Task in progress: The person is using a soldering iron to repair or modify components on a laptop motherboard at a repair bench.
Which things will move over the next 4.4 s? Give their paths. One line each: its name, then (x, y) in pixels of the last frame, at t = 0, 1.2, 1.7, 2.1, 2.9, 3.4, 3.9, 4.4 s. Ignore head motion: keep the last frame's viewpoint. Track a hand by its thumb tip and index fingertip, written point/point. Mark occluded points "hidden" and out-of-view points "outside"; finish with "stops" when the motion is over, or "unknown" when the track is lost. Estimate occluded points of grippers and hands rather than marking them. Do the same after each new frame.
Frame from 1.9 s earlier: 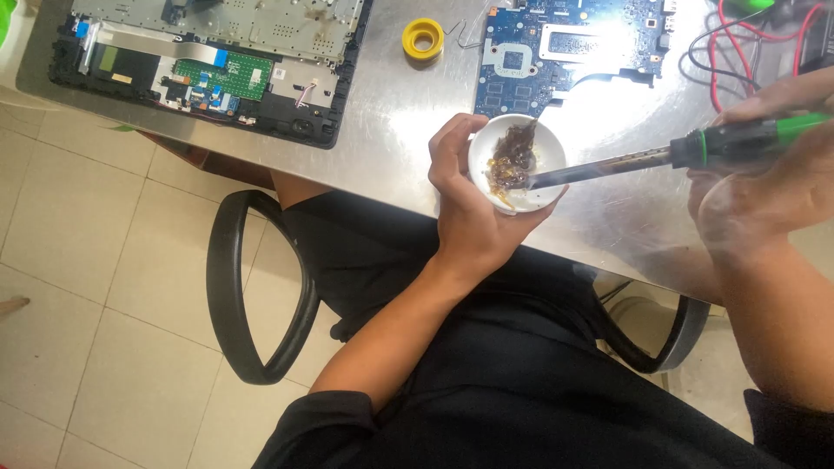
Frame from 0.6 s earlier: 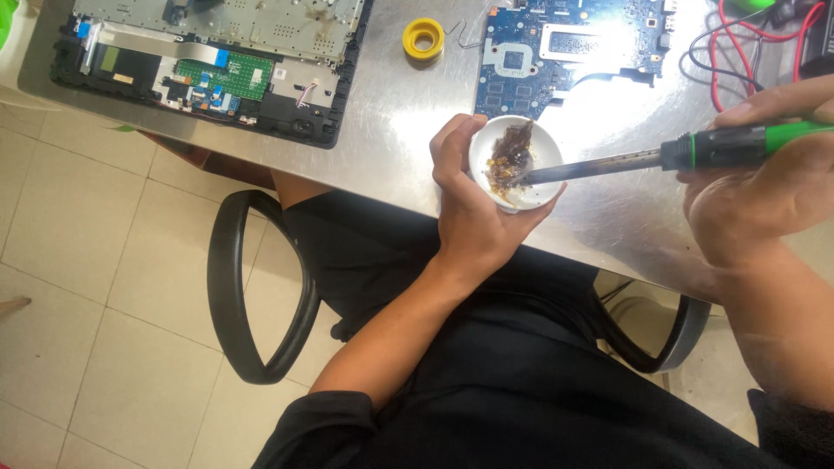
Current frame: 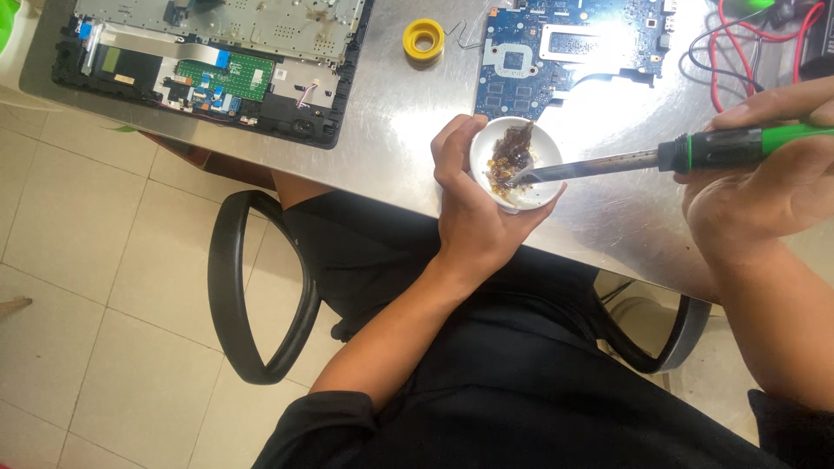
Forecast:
green and black soldering iron: (685, 154) (679, 152) (678, 153) (676, 153) (768, 80) (778, 57) (777, 44) (798, 5)
white dish of brown flux: (516, 164) (514, 164) (515, 166) (514, 166) (524, 166) (558, 191) (570, 187) (570, 185)
left hand: (560, 191)/(470, 125) (560, 188)/(469, 125) (560, 189)/(469, 124) (558, 190)/(468, 124) (553, 200)/(483, 117) (554, 233)/(546, 137) (558, 232)/(573, 141) (558, 229)/(566, 149)
right hand: (819, 151)/(753, 118) (818, 148)/(737, 124) (812, 146)/(787, 119) (811, 148)/(779, 123) (820, 77)/(801, 56) outside/(804, 40) outside/(812, 21) outside

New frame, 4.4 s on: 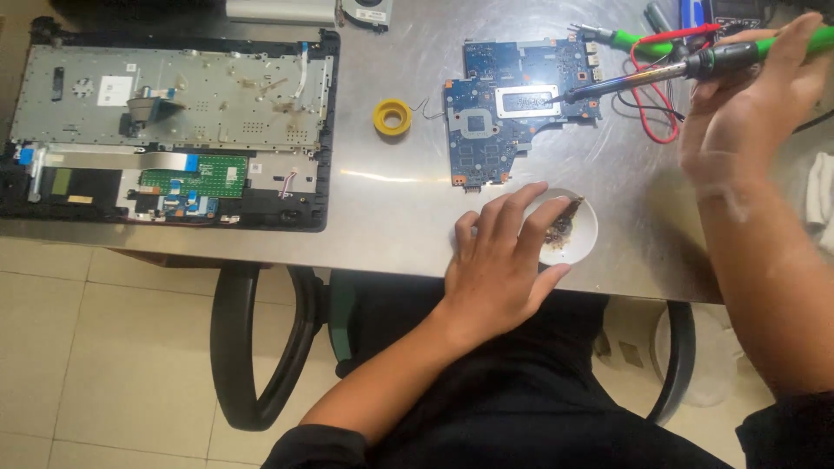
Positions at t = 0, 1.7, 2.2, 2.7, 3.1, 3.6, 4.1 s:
green and black soldering iron: (706, 63) hidden hidden (658, 168) (681, 210) stops
yellow solder wire spool: (392, 117) (455, 95) (459, 92) (452, 103) (456, 104) (461, 112) (463, 112)
left hand: (564, 272)/(561, 205) (450, 89)/(477, 56) (489, 74)/(469, 48) (485, 92)/(463, 59) (477, 91)/(464, 60) (481, 102)/(468, 67) (482, 103)/(469, 66)

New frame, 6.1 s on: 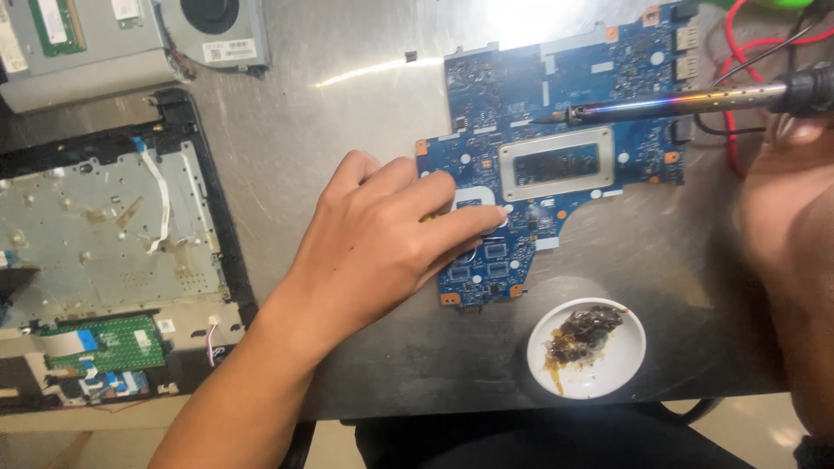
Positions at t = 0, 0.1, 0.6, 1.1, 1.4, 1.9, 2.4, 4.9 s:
green and black soldering iron: hidden outside outside outside outside outside outside (795, 113)
yellow solder wire spool: (427, 218) (424, 220) (497, 273) (629, 370) hidden hidden hidden hidden
blue laptop motherboard: (551, 152) (550, 152) (540, 162) (540, 162) (540, 162) (540, 162) (540, 162) (523, 142)
left hand: (483, 225)/(489, 214) (478, 233)/(485, 214) (489, 233)/(477, 224) (745, 418)/(678, 339) outside/(827, 116) (791, 44)/(772, 73) (791, 49)/(789, 78) (481, 211)/(468, 195)

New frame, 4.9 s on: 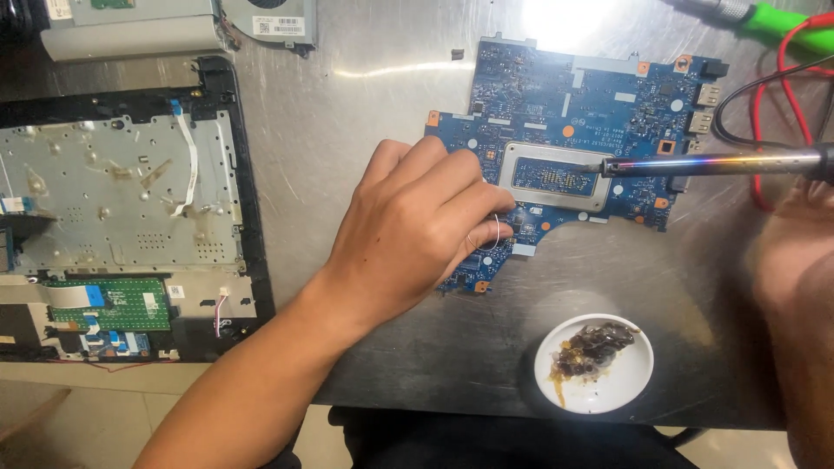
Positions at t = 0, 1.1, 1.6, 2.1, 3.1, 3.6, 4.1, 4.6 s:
green and black soldering iron: (814, 162) outside outside outside outside outside outside (762, 150)
left hand: (507, 221)/(499, 204) (509, 225)/(505, 214) (510, 222)/(504, 218) (509, 222)/(502, 221) (509, 224)/(500, 221) (507, 225)/(498, 219) (494, 282)/(492, 160) (516, 266)/(475, 157)

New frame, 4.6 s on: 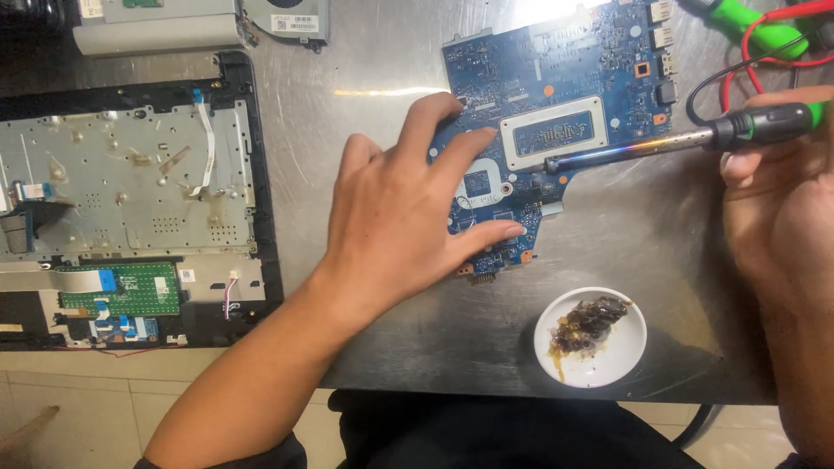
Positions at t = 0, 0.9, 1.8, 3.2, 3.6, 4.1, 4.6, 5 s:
green and black soldering iron: (740, 129) (708, 136) stops
left hand: (522, 235)/(483, 133) (501, 239)/(474, 127) (506, 243)/(467, 133) stops
right hand: (815, 98)/(766, 111) (807, 100)/(729, 118) (786, 94)/(712, 113) (794, 92)/(720, 112) stops

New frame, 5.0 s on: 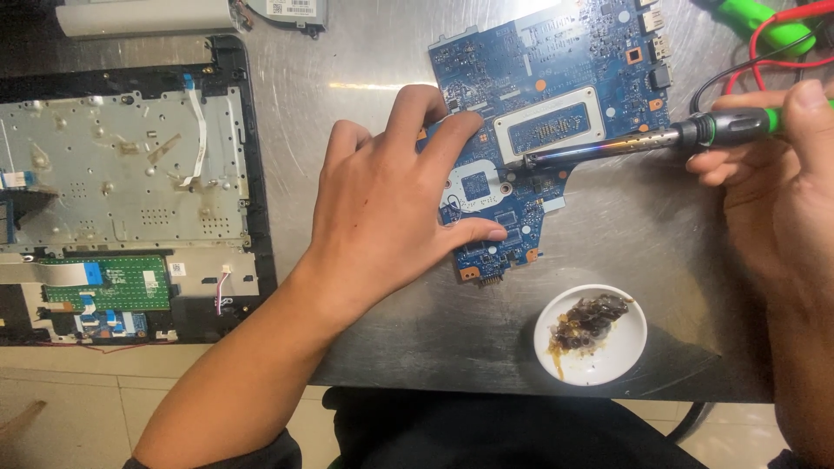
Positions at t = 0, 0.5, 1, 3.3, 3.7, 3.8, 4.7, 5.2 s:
green and black soldering iron: (705, 133) (709, 129) (707, 131) hidden hidden hidden (772, 139) (771, 140)
left hand: (506, 241)/(470, 126) (506, 241)/(469, 125) (504, 241)/(469, 126) (512, 235)/(520, 159) (516, 231)/(521, 173) (514, 233)/(523, 164) (517, 235)/(502, 162) (516, 234)/(506, 163)

